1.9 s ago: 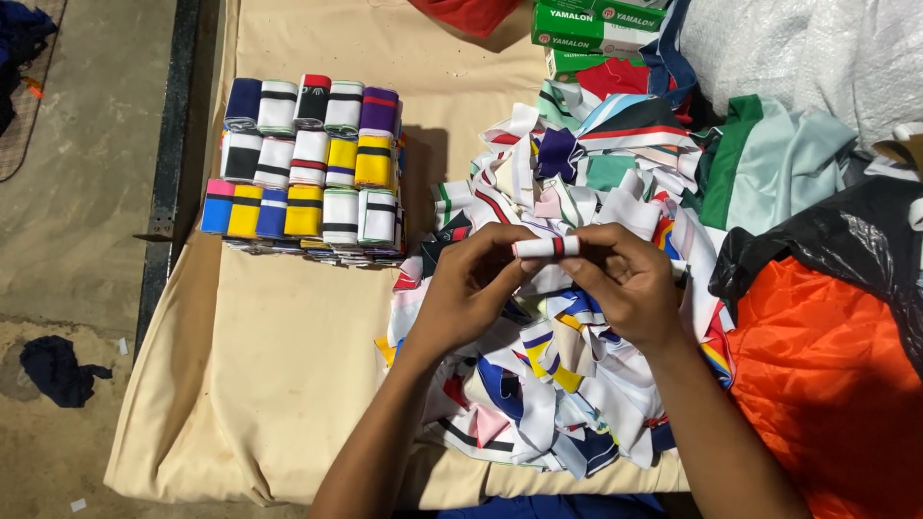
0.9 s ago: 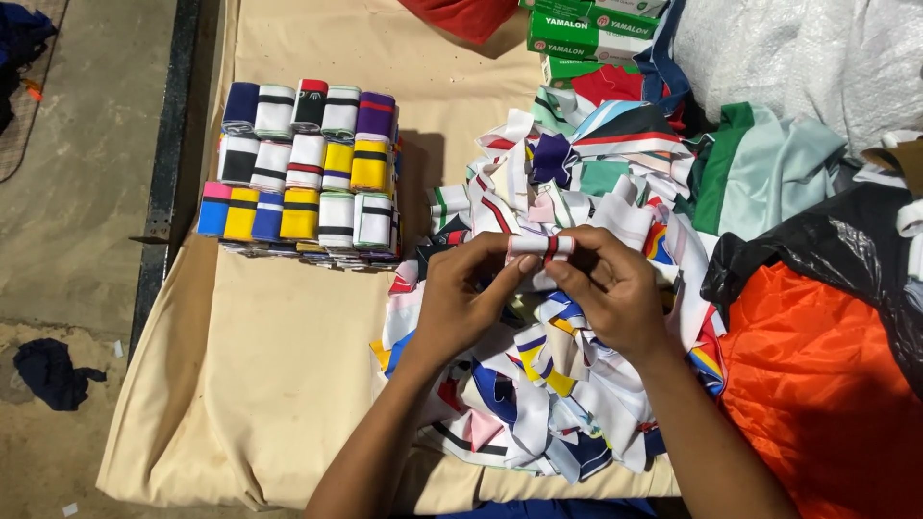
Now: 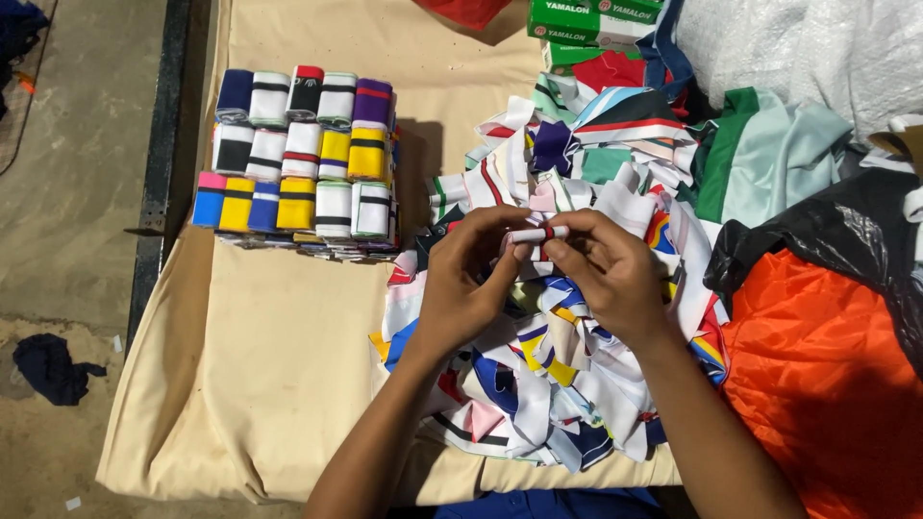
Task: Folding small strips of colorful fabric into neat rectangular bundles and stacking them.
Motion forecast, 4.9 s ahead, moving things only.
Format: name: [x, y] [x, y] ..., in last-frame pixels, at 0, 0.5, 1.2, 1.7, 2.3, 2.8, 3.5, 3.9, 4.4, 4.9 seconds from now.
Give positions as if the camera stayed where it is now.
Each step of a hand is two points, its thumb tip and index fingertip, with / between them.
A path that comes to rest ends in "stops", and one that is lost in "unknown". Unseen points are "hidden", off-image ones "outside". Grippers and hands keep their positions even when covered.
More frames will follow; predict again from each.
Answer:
white fabric strip with red and black stripe: [538, 236] [522, 230] [540, 243] [539, 260] [538, 237] [548, 249] [535, 247] [538, 240] [541, 241] [545, 252]
left hand: [522, 244]/[526, 211] [513, 230]/[525, 210] [520, 250]/[534, 230] [511, 250]/[539, 236] [530, 251]/[520, 220] [529, 265]/[529, 245] [527, 250]/[529, 218] [530, 246]/[533, 231] [531, 254]/[531, 234] [521, 246]/[533, 223]
right hand: [552, 256]/[547, 230] [539, 250]/[534, 193] [556, 248]/[556, 211] [569, 246]/[557, 237] [563, 242]/[554, 230] [566, 264]/[564, 256] [554, 258]/[552, 223] [558, 242]/[550, 226] [562, 248]/[554, 236] [566, 250]/[559, 235]

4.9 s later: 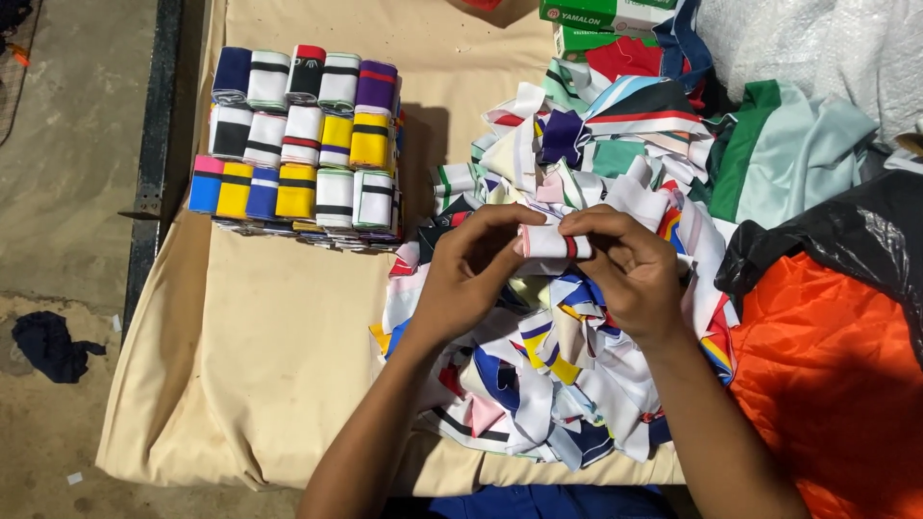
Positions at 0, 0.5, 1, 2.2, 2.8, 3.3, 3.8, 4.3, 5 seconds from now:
left hand: [530, 238]/[543, 215] [540, 238]/[539, 208] [544, 246]/[541, 228] [544, 252]/[541, 225] [527, 250]/[539, 226] [538, 241]/[532, 194] [535, 238]/[535, 218] [538, 253]/[539, 223] [535, 242]/[533, 206]
right hand: [576, 243]/[569, 228] [567, 242]/[559, 215] [573, 238]/[567, 222] [574, 241]/[567, 222] [578, 249]/[577, 228] [582, 257]/[573, 203] [571, 241]/[563, 225] [581, 245]/[573, 227] [564, 245]/[566, 205]

